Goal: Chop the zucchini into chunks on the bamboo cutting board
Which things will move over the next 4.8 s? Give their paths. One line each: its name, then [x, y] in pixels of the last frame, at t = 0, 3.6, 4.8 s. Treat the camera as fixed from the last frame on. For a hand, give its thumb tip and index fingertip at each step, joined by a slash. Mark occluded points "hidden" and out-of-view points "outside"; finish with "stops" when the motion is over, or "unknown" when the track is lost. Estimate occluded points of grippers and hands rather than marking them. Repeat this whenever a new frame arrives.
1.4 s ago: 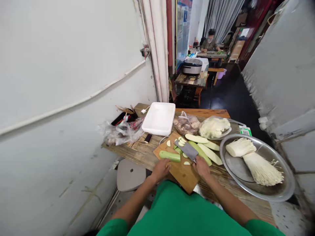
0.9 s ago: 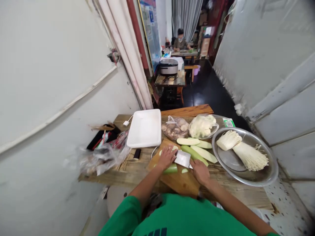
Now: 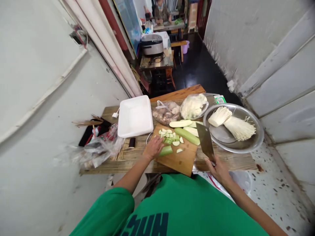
steel cleaver: [206, 142] [173, 158] [173, 158]
left hand: [163, 145]/[164, 138] [163, 159]/[167, 158] [163, 159]/[166, 158]
right hand: [206, 158]/[206, 156] [183, 173]/[180, 170] [183, 172]/[180, 170]

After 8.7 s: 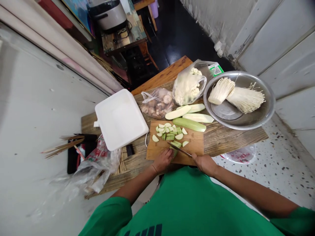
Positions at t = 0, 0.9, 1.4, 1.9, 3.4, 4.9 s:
right hand: [198, 163]/[193, 157] [195, 163]/[191, 158] [197, 160]/[193, 155] [197, 163]/[192, 157] [194, 155]/[192, 151] [195, 160]/[191, 155]

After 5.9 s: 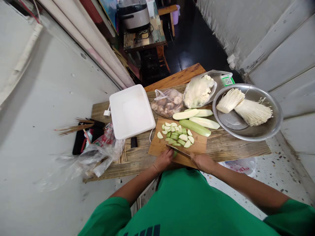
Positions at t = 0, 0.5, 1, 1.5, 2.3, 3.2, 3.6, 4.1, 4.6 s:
steel cleaver: [179, 151] [178, 152] [178, 152] [178, 154] [177, 157] [175, 156] [173, 144] [177, 125] [190, 132]
left hand: [170, 157]/[174, 153] [170, 158]/[172, 154] [169, 159]/[172, 156] [169, 159]/[172, 156] [169, 160]/[171, 159] [170, 160]/[171, 161] [169, 148]/[170, 144] [168, 131]/[169, 129] [179, 138]/[181, 130]
right hand: [194, 163]/[191, 157] [195, 164]/[192, 159] [193, 163]/[190, 158] [194, 165]/[190, 159] [194, 165]/[190, 161] [190, 165]/[188, 161] [186, 150]/[186, 149] [189, 135]/[190, 135] [204, 138]/[201, 137]

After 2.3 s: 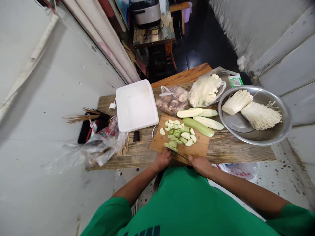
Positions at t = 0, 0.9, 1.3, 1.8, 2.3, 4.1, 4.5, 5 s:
steel cleaver: [178, 154] [176, 153] [175, 141] [181, 122] [193, 130] [214, 161] [204, 168] [187, 156]
left hand: [169, 157]/[171, 156] [170, 157]/[171, 158] [171, 145]/[171, 142] [170, 128]/[172, 127] [182, 135]/[184, 128] [198, 135]/[204, 132] [198, 136]/[208, 133] [199, 131]/[204, 128]
right hand: [194, 164]/[190, 160] [190, 163]/[188, 160] [187, 149]/[188, 147] [192, 133]/[193, 134] [207, 138]/[204, 137] [226, 184]/[220, 178] [218, 182]/[215, 181] [201, 164]/[198, 161]

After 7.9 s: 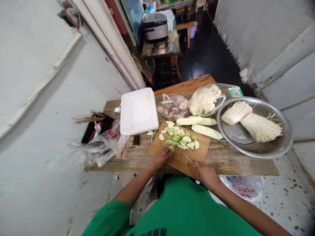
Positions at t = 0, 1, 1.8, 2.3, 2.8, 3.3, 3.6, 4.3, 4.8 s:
steel cleaver: [184, 155] [177, 157] [177, 155] [176, 154] [176, 155] [175, 155] [174, 155] [177, 152] [177, 152]
green zucchini half: [164, 157] [159, 162] [161, 162] [161, 162] [160, 162] [161, 162] [161, 162] [164, 157] [166, 157]
left hand: [167, 157]/[172, 153] [167, 156]/[171, 153] [167, 155]/[172, 153] [167, 155]/[172, 153] [167, 156]/[171, 154] [167, 156]/[170, 155] [168, 156]/[170, 155] [165, 161]/[166, 148] [164, 163]/[165, 149]
right hand: [195, 166]/[194, 167] [191, 172]/[188, 168] unknown

